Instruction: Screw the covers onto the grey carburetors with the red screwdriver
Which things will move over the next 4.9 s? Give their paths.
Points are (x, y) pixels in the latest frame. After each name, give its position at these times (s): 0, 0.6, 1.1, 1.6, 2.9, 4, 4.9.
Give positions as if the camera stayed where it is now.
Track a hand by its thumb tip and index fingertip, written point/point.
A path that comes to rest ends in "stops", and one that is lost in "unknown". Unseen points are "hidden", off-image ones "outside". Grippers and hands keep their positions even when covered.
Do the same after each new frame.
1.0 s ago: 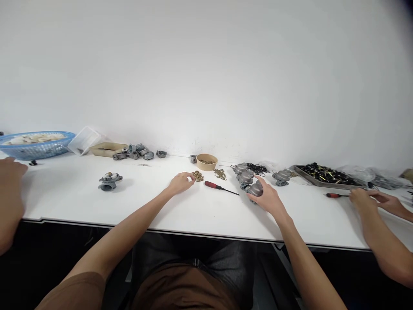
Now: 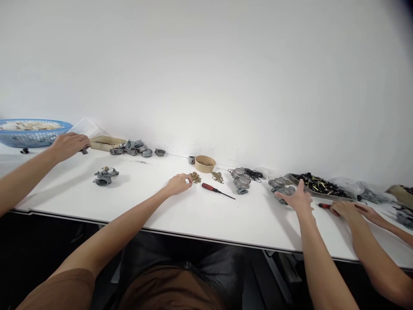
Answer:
grey carburetor: (242, 183) (252, 185) (261, 182) stops
grey carburetor: (238, 174) (238, 174) (238, 174) (238, 174) (238, 177) (292, 194) (305, 202)
grey carburetor body: (105, 177) (105, 177) (105, 177) (105, 177) (105, 177) (105, 177) (115, 170)
left hand: (192, 183)/(190, 182) (189, 187)/(187, 187) (189, 188)/(188, 187) (188, 186)/(187, 183) (189, 187)/(186, 185) (186, 176)/(185, 175) (124, 173)/(118, 166)

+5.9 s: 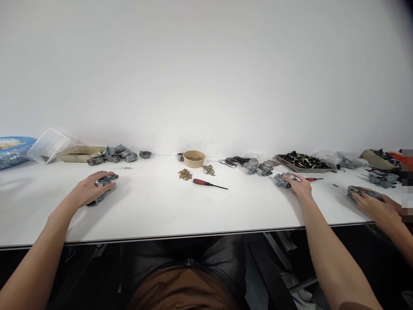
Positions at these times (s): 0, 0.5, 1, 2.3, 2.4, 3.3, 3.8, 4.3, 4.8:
grey carburetor: (285, 180) (280, 176) (277, 175) stops
grey carburetor body: (108, 180) (139, 178) (190, 190) (206, 192) stops
grey carburetor body: (96, 196) (123, 190) (173, 196) (188, 195) stops
grey carburetor cover: (145, 155) (145, 155) (145, 155) (145, 155) (145, 155) (145, 155) (156, 159) (176, 159) (201, 158)
grey carburetor cover: (131, 158) (131, 158) (131, 158) (131, 157) (131, 157) (137, 157) (153, 164) (174, 171) (194, 174)
left hand: (115, 181)/(114, 175) (141, 184)/(145, 175) (188, 200)/(197, 191) (143, 159)/(141, 154) (138, 161)/(136, 156) (152, 161)/(146, 153) (160, 163)/(156, 160) (180, 161)/(177, 160) (199, 164)/(199, 162)
right hand: (287, 174)/(291, 174) (272, 178)/(281, 172) (271, 175)/(281, 171) (269, 173)/(284, 165) (269, 174)/(284, 165) (224, 149)/(224, 137) (221, 155)/(218, 147) (205, 164)/(203, 162) (200, 164)/(199, 155)

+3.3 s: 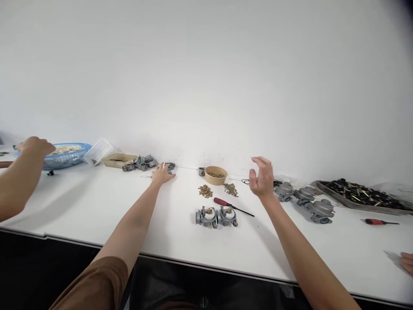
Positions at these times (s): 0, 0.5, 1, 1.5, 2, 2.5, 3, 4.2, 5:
grey carburetor cover: (170, 166) (178, 173) (198, 175) (226, 179) (237, 181) (237, 192) (231, 203) (229, 206) (226, 207)
grey carburetor cover: (161, 170) (176, 178) (195, 188) (218, 196) (191, 195) (189, 194) (199, 184) (211, 208) (209, 211)
left hand: (173, 174)/(169, 166) (180, 177)/(178, 174) (201, 178)/(198, 177) (222, 185)/(222, 182) (202, 186)/(200, 184) (192, 195)/(190, 190) (199, 194)/(202, 181) (210, 226)/(216, 208) (209, 231)/(215, 207)
right hand: (250, 171)/(251, 158) (247, 178)/(244, 168) (228, 185)/(225, 182) (224, 185)/(222, 174) (236, 185)/(237, 177) (239, 200)/(231, 184) (232, 212)/(223, 193) (225, 204)/(220, 202) (217, 204)/(214, 205)

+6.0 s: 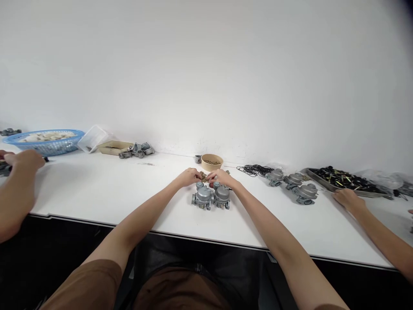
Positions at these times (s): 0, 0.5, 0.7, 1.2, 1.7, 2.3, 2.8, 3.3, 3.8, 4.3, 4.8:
small brass screw: hidden hidden hidden hidden hidden (220, 170) (231, 185) (226, 188) stops
left hand: (203, 180)/(201, 178) (202, 176)/(201, 175) (200, 175)/(199, 173) (198, 175)/(196, 171) (197, 174)/(196, 171) (194, 171)/(195, 170) (213, 201)/(214, 198) (220, 222)/(221, 215) (229, 230)/(218, 200) stops
right hand: (207, 181)/(206, 179) (207, 180)/(207, 177) (207, 180)/(207, 177) (210, 178)/(210, 176) (214, 174)/(214, 173) (223, 168)/(223, 169) (234, 184)/(232, 184) (229, 190)/(227, 188) (229, 191)/(225, 189) (229, 188)/(227, 186) (228, 188)/(228, 186)

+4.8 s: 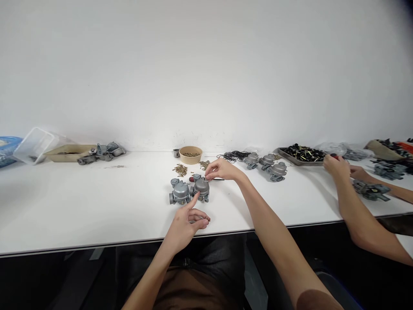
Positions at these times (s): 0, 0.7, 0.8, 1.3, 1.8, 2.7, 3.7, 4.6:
right hand: (206, 179)/(206, 177) (207, 180)/(207, 177) (207, 180)/(207, 178) (210, 184)/(212, 181) (211, 186)/(214, 183) (210, 184)/(209, 185) (210, 185)/(210, 186) (214, 179)/(217, 180)

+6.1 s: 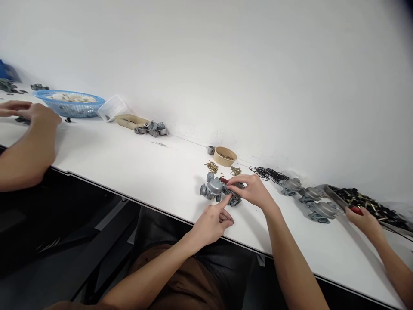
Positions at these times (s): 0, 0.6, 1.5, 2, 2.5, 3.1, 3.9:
left hand: (231, 223)/(231, 195) (226, 214)/(229, 208) (194, 183)/(201, 179) (177, 173)/(179, 167) (180, 169)/(181, 174) (178, 169)/(180, 170) (206, 186)/(208, 179)
right hand: (229, 186)/(226, 188) (232, 183)/(233, 183) (225, 181)/(222, 182) (225, 180)/(224, 181) (226, 181)/(222, 181) (224, 181)/(219, 180) (224, 186)/(221, 185)

